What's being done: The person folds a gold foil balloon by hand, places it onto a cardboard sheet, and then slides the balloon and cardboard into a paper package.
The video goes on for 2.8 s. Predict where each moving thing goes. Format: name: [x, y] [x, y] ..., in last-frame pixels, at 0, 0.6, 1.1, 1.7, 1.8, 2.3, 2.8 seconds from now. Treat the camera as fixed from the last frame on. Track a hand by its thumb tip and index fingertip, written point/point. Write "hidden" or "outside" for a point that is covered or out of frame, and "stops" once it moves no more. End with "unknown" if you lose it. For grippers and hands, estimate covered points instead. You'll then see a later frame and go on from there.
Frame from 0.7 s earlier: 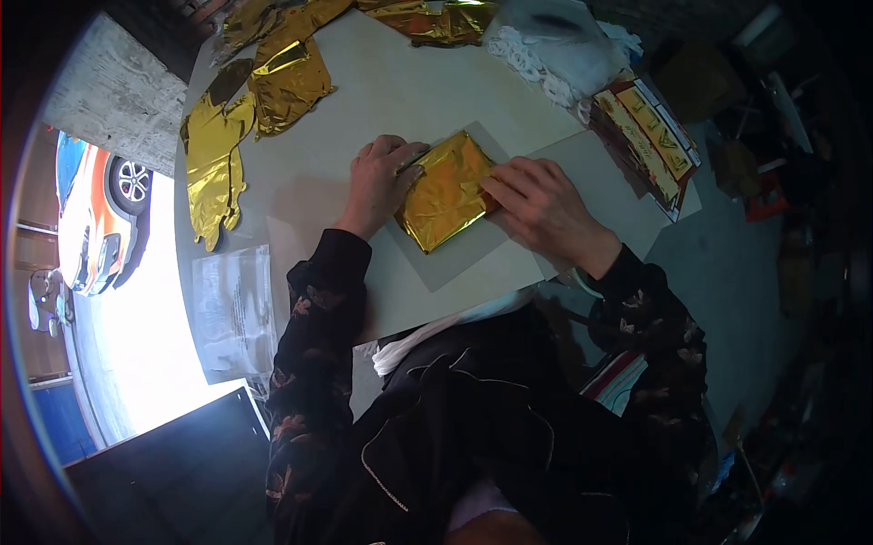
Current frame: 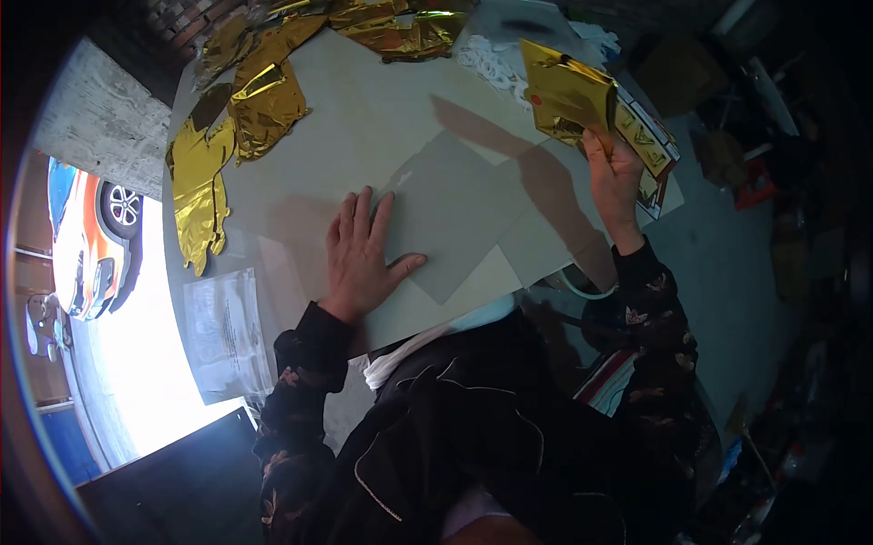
folded gold foil balloon: [569, 95] [554, 101] [417, 159] [325, 157] [344, 171] [383, 181] [404, 202]
grey cardboard sheet: [447, 215] [522, 216] [502, 216] stops
left hand: [417, 255]/[390, 196] [490, 172]/[482, 147] [377, 174]/[392, 156] [287, 141]/[310, 147] [285, 149]/[315, 151] [361, 246]/[307, 151] [340, 225]/[343, 185]
right hand: [586, 136]/[578, 134] [560, 145]/[544, 133] [432, 213]/[411, 195] [386, 132]/[376, 77] [384, 145]/[362, 115] [383, 152]/[376, 156] [411, 172]/[402, 173]

